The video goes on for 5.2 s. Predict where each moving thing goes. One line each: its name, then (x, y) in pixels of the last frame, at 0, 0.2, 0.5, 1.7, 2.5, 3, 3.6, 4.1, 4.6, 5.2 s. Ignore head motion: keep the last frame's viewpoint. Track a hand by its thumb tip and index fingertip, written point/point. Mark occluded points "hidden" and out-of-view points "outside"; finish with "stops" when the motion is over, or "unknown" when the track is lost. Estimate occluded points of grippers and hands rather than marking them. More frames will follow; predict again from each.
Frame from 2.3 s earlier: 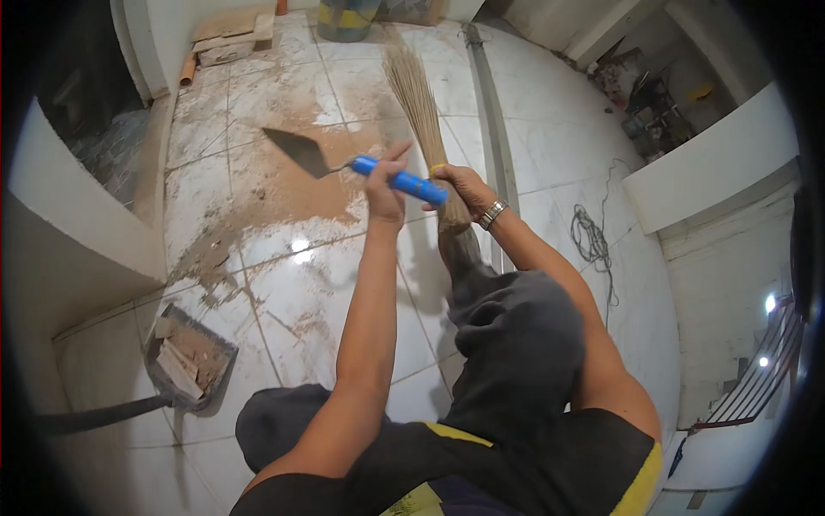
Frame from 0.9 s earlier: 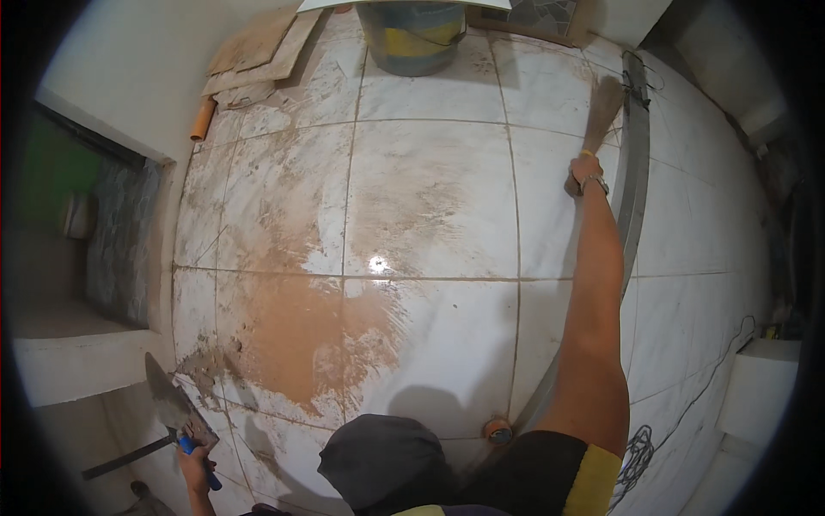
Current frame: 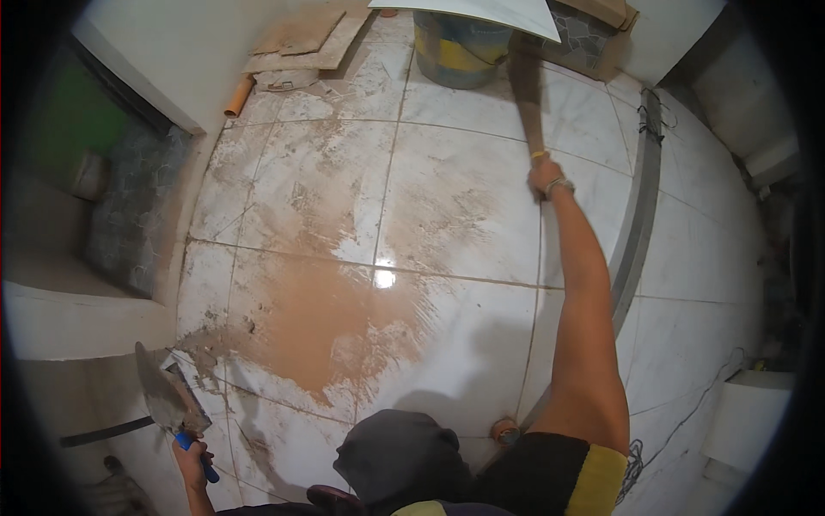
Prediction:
blue-handled trowel: (177, 428) (183, 423) (162, 413) (153, 442) (139, 457) (131, 463) (152, 484) (171, 495) (141, 482) (126, 469)
stick broom: (531, 116) (509, 185) (572, 230) (551, 202) (429, 218) (538, 308) (375, 243) (303, 445) (275, 411) (252, 382)
left hand: (199, 442)/(195, 435) (203, 434)/(199, 426) (184, 425)/(180, 415) (174, 450)/(174, 439) (166, 464)/(164, 450) (153, 463)/(151, 451) (158, 480)/(156, 469) (149, 475)/(149, 471) (141, 474)/(138, 465) (142, 466)/(141, 457)
right hand: (537, 168)/(545, 156) (519, 248)/(530, 225) (562, 329)/(584, 302) (536, 248)/(537, 228) (439, 266)/(452, 242) (509, 346)/(540, 338) (421, 312)/(430, 289) (347, 442)/(341, 421) (325, 428)/(332, 403) (277, 392)/(287, 368)

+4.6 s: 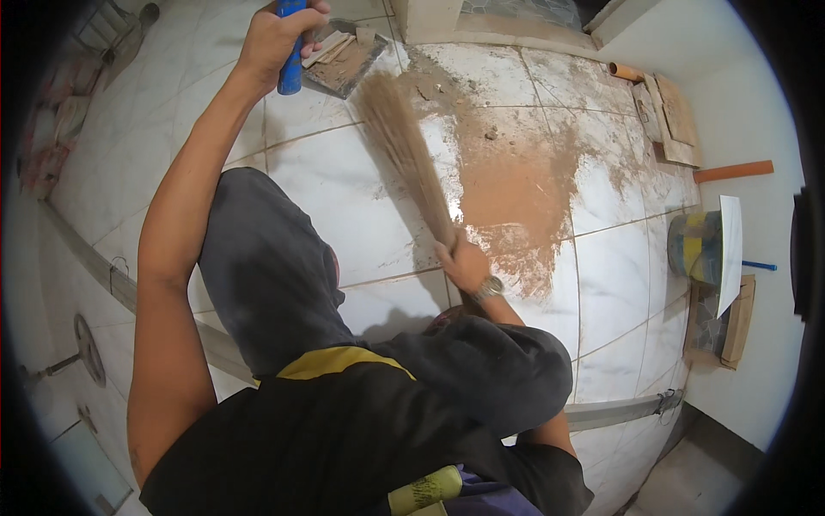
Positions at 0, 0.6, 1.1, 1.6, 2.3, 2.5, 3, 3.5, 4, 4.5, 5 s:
blue-handled trowel: (293, 13) outside outside (282, 60) (279, 63) (257, 76) (282, 3) outside (301, 2) (285, 4) (306, 6)
stick broom: (421, 181) (435, 146) (463, 145) (373, 240) (347, 192) (425, 194) (461, 277) (593, 228) (431, 246) (570, 180) (523, 130)
left hand: (324, 14)/(326, 10) (330, 17)/(331, 14) (312, 22)/(313, 21) (304, 18)/(302, 21) (301, 32)/(298, 30) (277, 39)/(275, 39) (308, 28)/(309, 26) (309, 21)/(307, 17) (323, 31)/(320, 29) (309, 28)/(307, 27) (328, 35)/(327, 32)
right hand: (439, 242)/(458, 239) (444, 178)/(462, 180) (467, 184)/(483, 187) (426, 275)/(441, 261) (370, 230)/(377, 203) (455, 252)/(465, 223) (509, 322)/(512, 297) (586, 265)/(585, 258) (463, 293)/(468, 266) (566, 218)/(571, 206) (541, 167)/(550, 157)

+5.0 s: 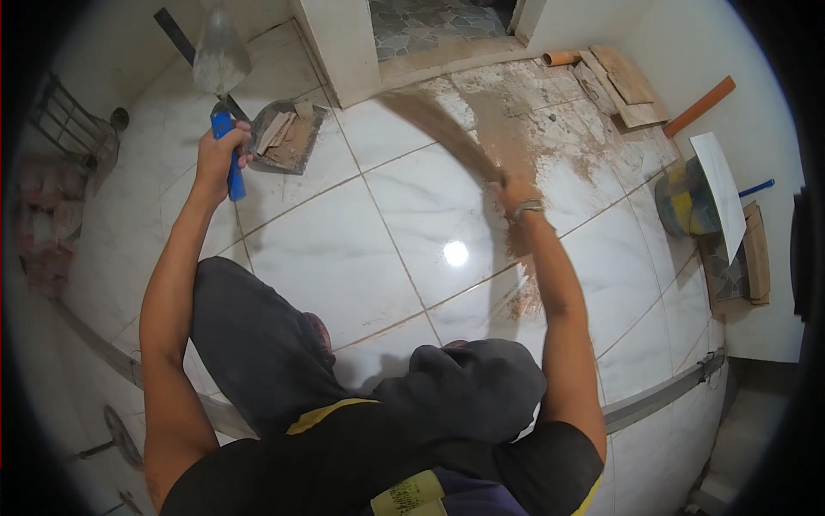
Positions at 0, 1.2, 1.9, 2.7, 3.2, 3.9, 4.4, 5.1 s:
blue-handled trowel: (220, 110) (227, 112) (220, 116) (220, 112) (234, 103) (235, 88) (177, 119) (227, 235)
stick broom: (467, 152) (495, 123) (515, 105) (470, 61) (458, 81) (440, 134) (435, 106) (510, 98)
left hand: (245, 130)/(246, 126) (247, 133)/(245, 130) (237, 134)/(235, 131) (238, 127)/(236, 124) (252, 119)/(250, 116) (258, 107)/(257, 106) (203, 134)/(203, 127) (252, 249)/(244, 236)
right hand: (495, 182)/(502, 169) (481, 141)/(498, 127) (505, 116)/(519, 111) (464, 73)/(472, 70) (455, 95)/(466, 91) (432, 161)/(447, 145) (426, 139)/(446, 120) (499, 97)/(502, 103)

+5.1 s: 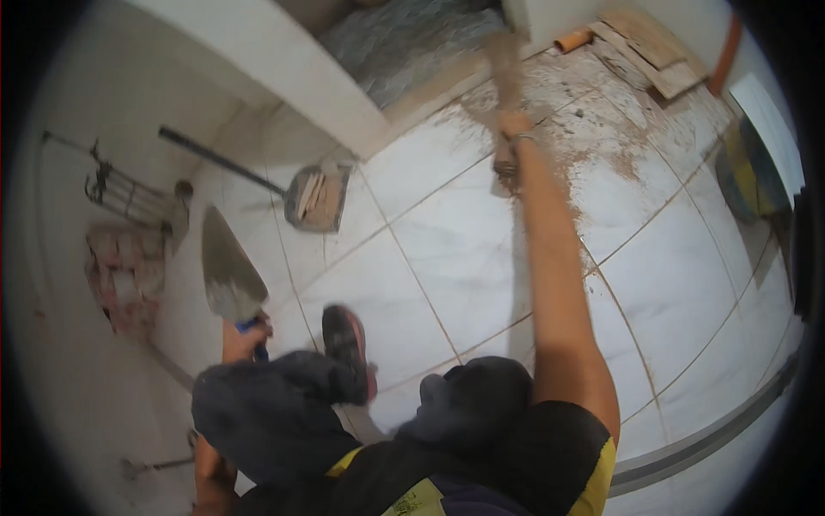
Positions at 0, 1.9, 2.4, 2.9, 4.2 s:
blue-handled trowel: (244, 316) (168, 219) (133, 248) (105, 276) (99, 265)
stick broom: (508, 106) (417, 216) (305, 292) (336, 219) (422, 245)
long-handled black dustpan: (317, 197) (265, 212) (235, 228) (206, 244) (201, 238)
left hand: (265, 325)/(259, 314) (178, 205)/(178, 211) unknown
right hand: (494, 110)/(503, 113) (437, 287)/(448, 272) (328, 296)/(321, 278) (356, 250)/(362, 223) (460, 304)/(473, 274)

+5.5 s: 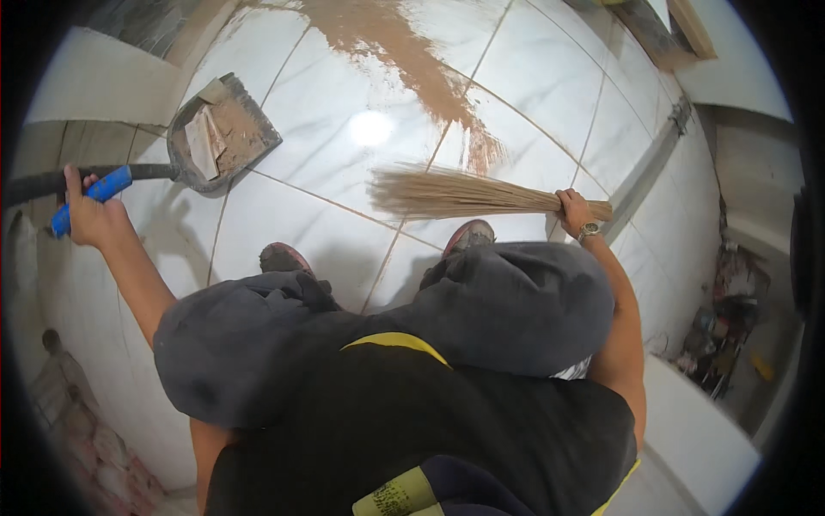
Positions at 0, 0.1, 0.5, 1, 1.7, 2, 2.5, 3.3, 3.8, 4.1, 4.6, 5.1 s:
blue-handled trowel: (64, 219) (69, 204) (57, 231) (174, 192) (188, 172) (188, 172) (188, 172) (188, 172) hidden hidden hidden hidden
stick broom: (490, 197) (495, 162) (511, 70) (524, 130) (613, 131) (557, 91) (568, 92) (542, 61) (569, 79) (618, 127) (669, 136) (635, 86)
long-handled black dustpan: (222, 135) (230, 131) (255, 93) stops
white marble-pattern tile: (660, 13) (660, 13) (660, 13) (660, 13) (660, 13) (660, 13) (660, 13) (660, 13) (660, 13) (652, 3) outside outside
grey and yellow bucket: outside outside outside outside outside outside outside outside outside (620, 35) outside hidden
left hand: (74, 163)/(74, 178) (83, 153)/(80, 164) (60, 202)/(67, 192) (187, 195)/(185, 204) (130, 142)/(122, 141) (164, 182)/(195, 176) (231, 223)/(261, 225) outside (659, 5)/(639, 13) (648, 0)/(644, 3) outside outside
right hand: (557, 213)/(555, 194) (558, 191)/(559, 174) (546, 138)/(549, 119) (546, 213)/(553, 191) (590, 119)/(601, 127) (552, 119)/(562, 110) (558, 111)/(573, 103) (589, 126)/(600, 117) (604, 119)/(602, 110) (654, 179)/(650, 170) (663, 143)/(661, 151) (635, 105)/(638, 105)

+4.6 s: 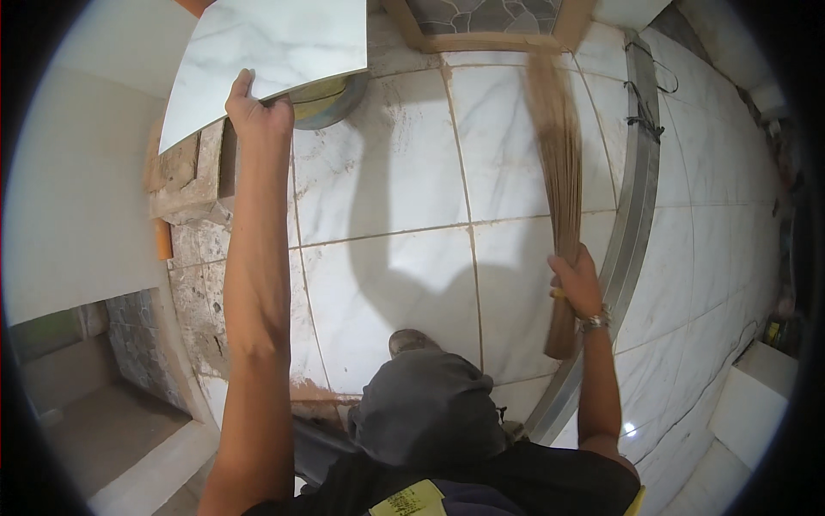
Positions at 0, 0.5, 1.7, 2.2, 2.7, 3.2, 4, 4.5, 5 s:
stick broom: (563, 213) (455, 211) (443, 124) (444, 195) (422, 116) (420, 114) (453, 209) (407, 115) (403, 106)
white marble-pattern tile: (271, 49) (266, 53) (263, 57) (248, 61) (255, 59) (251, 64) (240, 68) (209, 109) (218, 104)
grey and yellow bucket: (322, 101) hidden (335, 98) (325, 104) (327, 92) (321, 83) (307, 90) (277, 156) (287, 157)
left hand: (250, 65)/(261, 54) (248, 96)/(258, 81) (255, 84)/(260, 73) (245, 83)/(250, 72) (250, 73)/(255, 65) (247, 63)/(251, 57) (233, 58)/(239, 50) (201, 147)/(208, 133) (199, 156)/(206, 140)
right hand: (552, 259)/(562, 251) (467, 267)/(482, 235) (442, 157)/(464, 133) (461, 275)/(483, 229) (424, 141)/(434, 101) (425, 128)/(424, 106) (472, 290)/(493, 242) (410, 151)/(433, 113) (390, 129)/(409, 96)

